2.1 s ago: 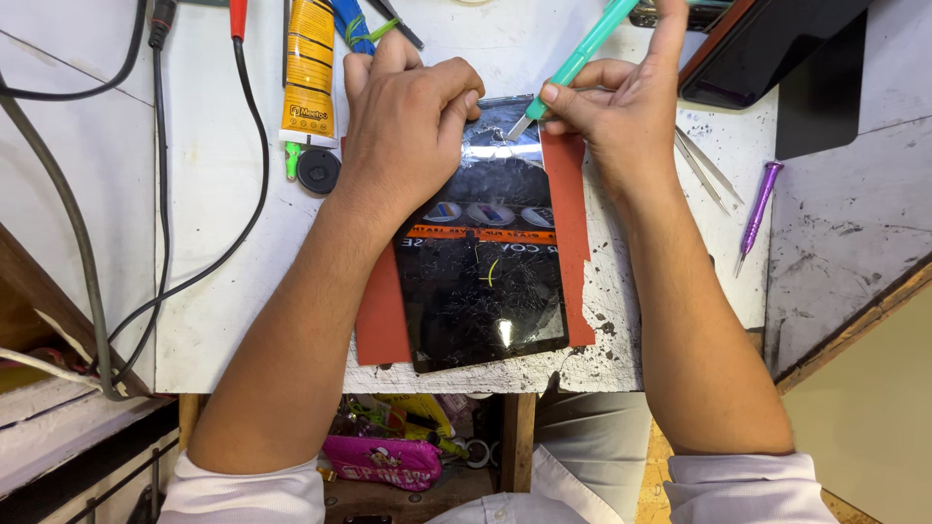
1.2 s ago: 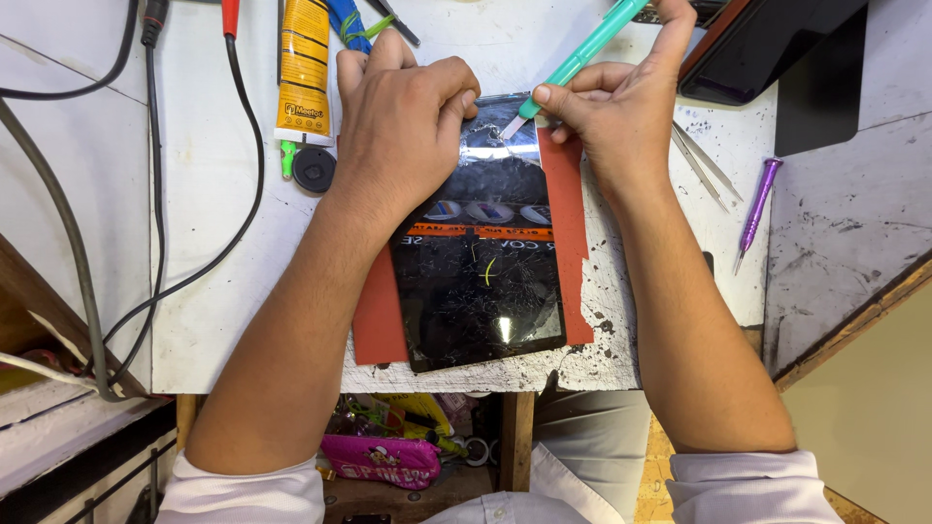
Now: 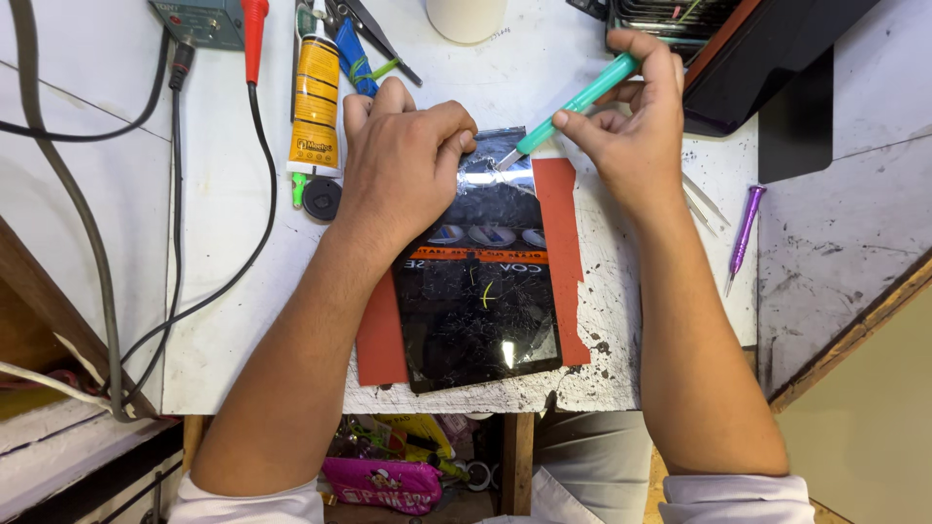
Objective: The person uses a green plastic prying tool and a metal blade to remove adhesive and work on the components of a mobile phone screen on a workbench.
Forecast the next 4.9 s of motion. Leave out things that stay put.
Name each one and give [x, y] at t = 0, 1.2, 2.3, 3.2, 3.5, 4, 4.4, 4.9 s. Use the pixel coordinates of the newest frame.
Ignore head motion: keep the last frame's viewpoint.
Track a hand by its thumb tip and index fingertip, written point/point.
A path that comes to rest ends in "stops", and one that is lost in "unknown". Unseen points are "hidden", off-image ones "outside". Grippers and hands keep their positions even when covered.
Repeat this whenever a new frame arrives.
green utility knife: [571, 108] [572, 115] [570, 124] stops
right hand: [558, 117]/[606, 36] [540, 145]/[569, 107] [538, 147]/[568, 119] [540, 153]/[571, 122] [554, 108]/[586, 52] [567, 110]/[604, 55] stops

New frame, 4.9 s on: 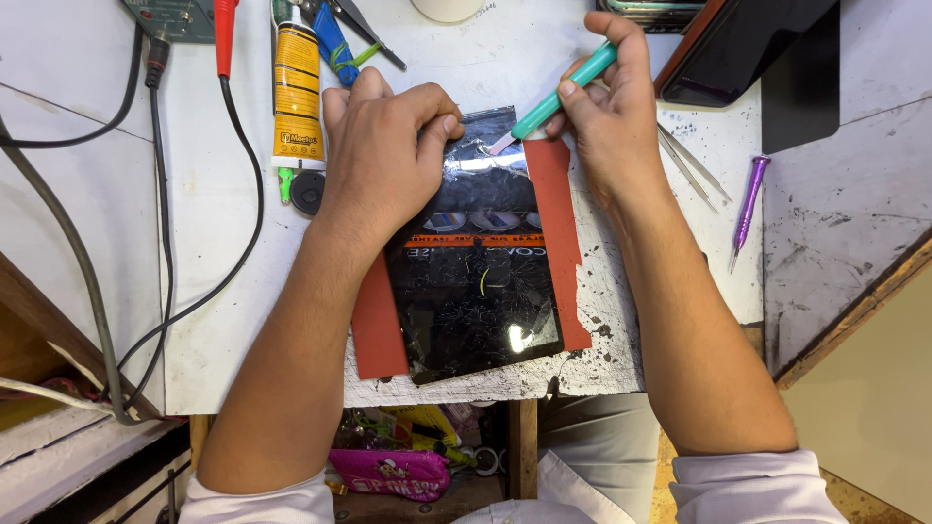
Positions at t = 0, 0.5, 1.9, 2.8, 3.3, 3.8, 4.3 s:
green utility knife: [559, 96] [562, 78] [566, 107] [567, 90] [572, 87] [581, 87] [580, 90]
left hand: [452, 118]/[453, 133] [452, 119]/[453, 135] [455, 120]/[454, 133] [465, 132]/[460, 129] [480, 164]/[489, 136] [481, 166]/[482, 147] [483, 165]/[485, 135]
right hand: [565, 85]/[593, 19] [554, 76]/outside [570, 98]/[630, 62] [567, 84]/[641, 19] [566, 83]/[643, 24] [582, 74]/[651, 19] [580, 83]/[648, 30]

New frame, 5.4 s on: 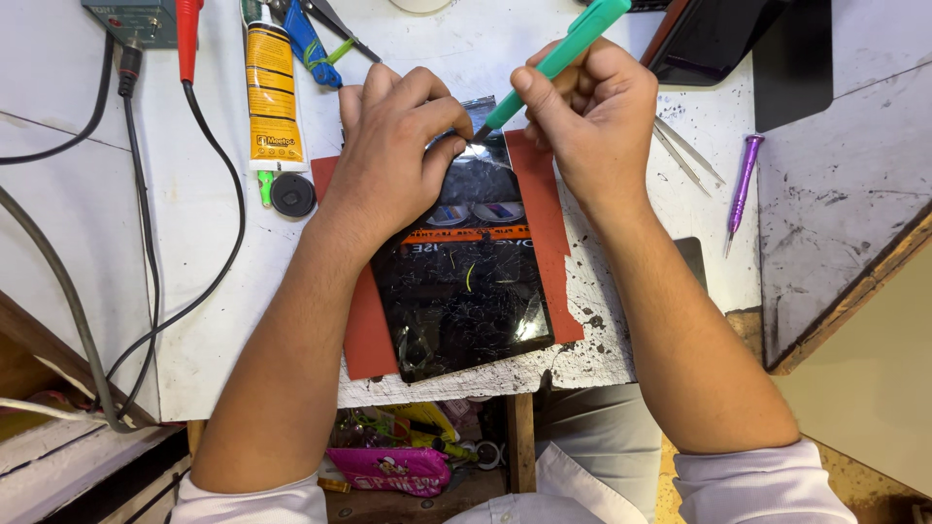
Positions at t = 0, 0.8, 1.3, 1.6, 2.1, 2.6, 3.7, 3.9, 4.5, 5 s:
green utility knife: [550, 67] [557, 95] [551, 109] [562, 100] [548, 123] [551, 133] [570, 95] [569, 104] [584, 100] [569, 119]
right hand: [521, 72]/[532, 73] [530, 103]/[526, 101] [522, 114]/[523, 123] [536, 100]/[533, 110] [520, 128]/[523, 123] [520, 137]/[525, 130] [567, 98]/[555, 94] [562, 112]/[543, 108] [569, 99]/[549, 92] [538, 110]/[536, 113]

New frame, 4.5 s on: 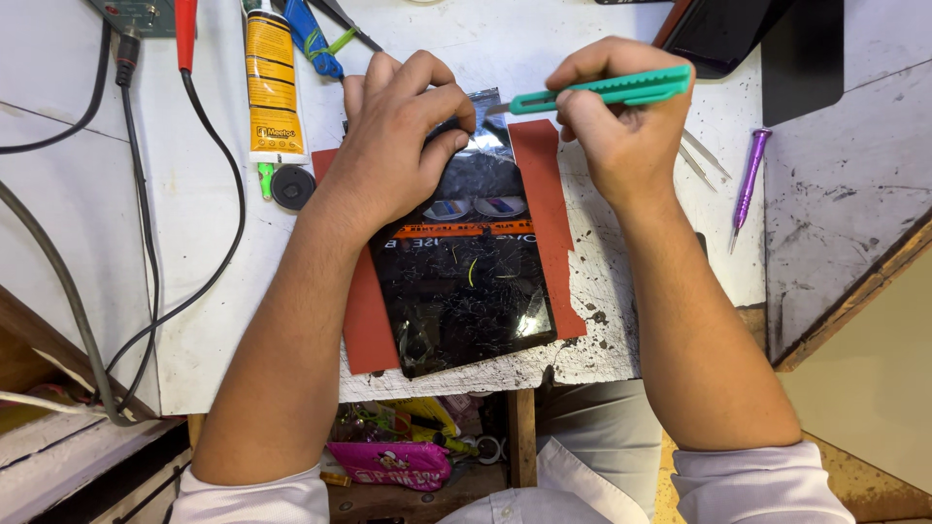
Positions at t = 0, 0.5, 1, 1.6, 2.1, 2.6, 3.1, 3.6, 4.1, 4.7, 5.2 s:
green utility knife: [591, 95] [576, 114] [563, 122] [578, 128] [562, 132] [570, 135] [562, 130] [574, 130] [598, 92] [579, 75] [519, 77]
left hand: [466, 139]/[466, 132] [465, 130]/[468, 134] [463, 127]/[465, 137] [465, 127]/[463, 138] [466, 127]/[463, 141] [461, 123]/[462, 137] [461, 121]/[462, 135] [465, 129]/[463, 137] [476, 137]/[464, 130] [475, 139]/[450, 139] [472, 140]/[454, 148]
right hand: [576, 94]/[556, 86] [544, 105]/[542, 108] [536, 110]/[536, 119] [551, 108]/[558, 128] [537, 116]/[538, 131] [537, 116]/[543, 135] [534, 115]/[538, 130] [546, 112]/[547, 126] [582, 56]/[580, 76] [558, 57]/[536, 47] [499, 156]/[490, 55]

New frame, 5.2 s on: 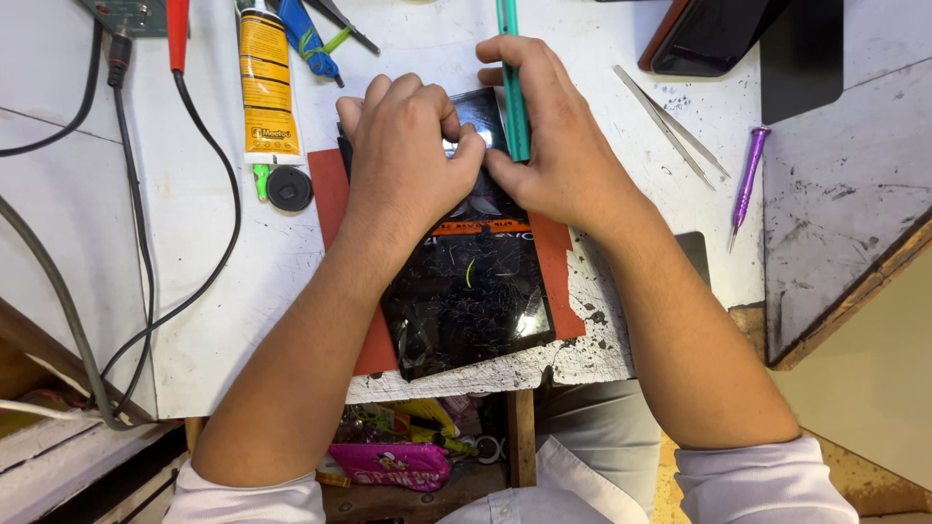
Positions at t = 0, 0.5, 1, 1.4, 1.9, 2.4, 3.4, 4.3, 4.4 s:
green utility knife: [513, 73] [510, 75] [508, 76] [510, 77] [513, 77] [557, 53] [540, 57] [527, 119] [525, 118]
left hand: [466, 136]/[448, 145] [460, 133]/[442, 142] [458, 127]/[441, 129] [458, 130]/[442, 137] [447, 111]/[433, 109] [396, 83]/[398, 83] [351, 56]/[374, 25] [406, 65]/[401, 70] [410, 74]/[405, 79]
right hand: [493, 153]/[483, 50] [484, 156]/[482, 59] [487, 158]/[483, 61] [486, 159]/[482, 62] [486, 157]/[484, 62] [495, 101]/[533, 23] [540, 65]/[552, 46] [506, 123]/[519, 110] [506, 122]/[519, 109]

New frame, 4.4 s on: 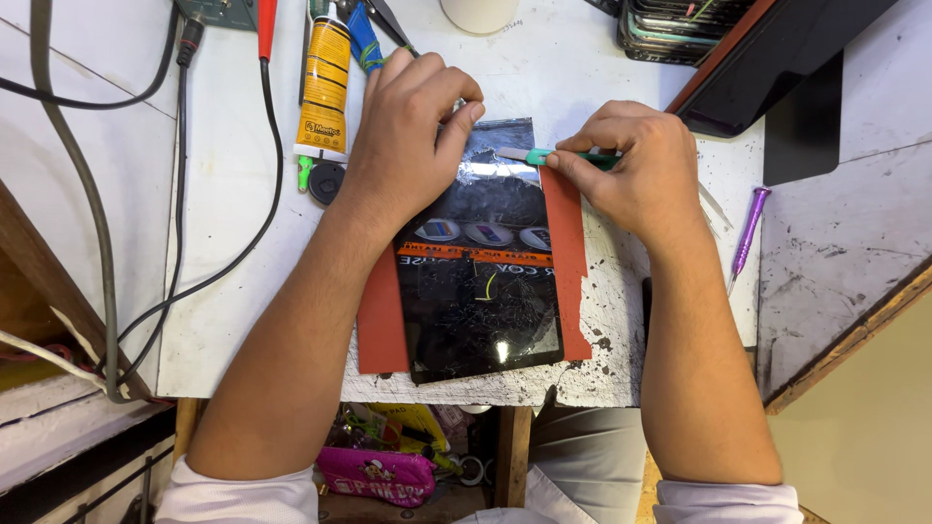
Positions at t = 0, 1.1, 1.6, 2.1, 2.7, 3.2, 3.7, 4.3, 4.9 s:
left hand: [475, 107]/[470, 110] [511, 229]/[511, 161] [511, 227]/[511, 162] [511, 224]/[513, 163] [513, 223]/[512, 164] [511, 222]/[514, 161] [511, 224]/[529, 111] [480, 166]/[474, 159] [482, 164]/[474, 160]
right hand: [551, 159]/[563, 149] [548, 162]/[566, 154] [547, 160]/[562, 151] [549, 164]/[564, 154] [549, 172]/[565, 164] [550, 173]/[569, 165] [548, 174]/[568, 170] [545, 173]/[566, 170] [559, 161]/[575, 156]

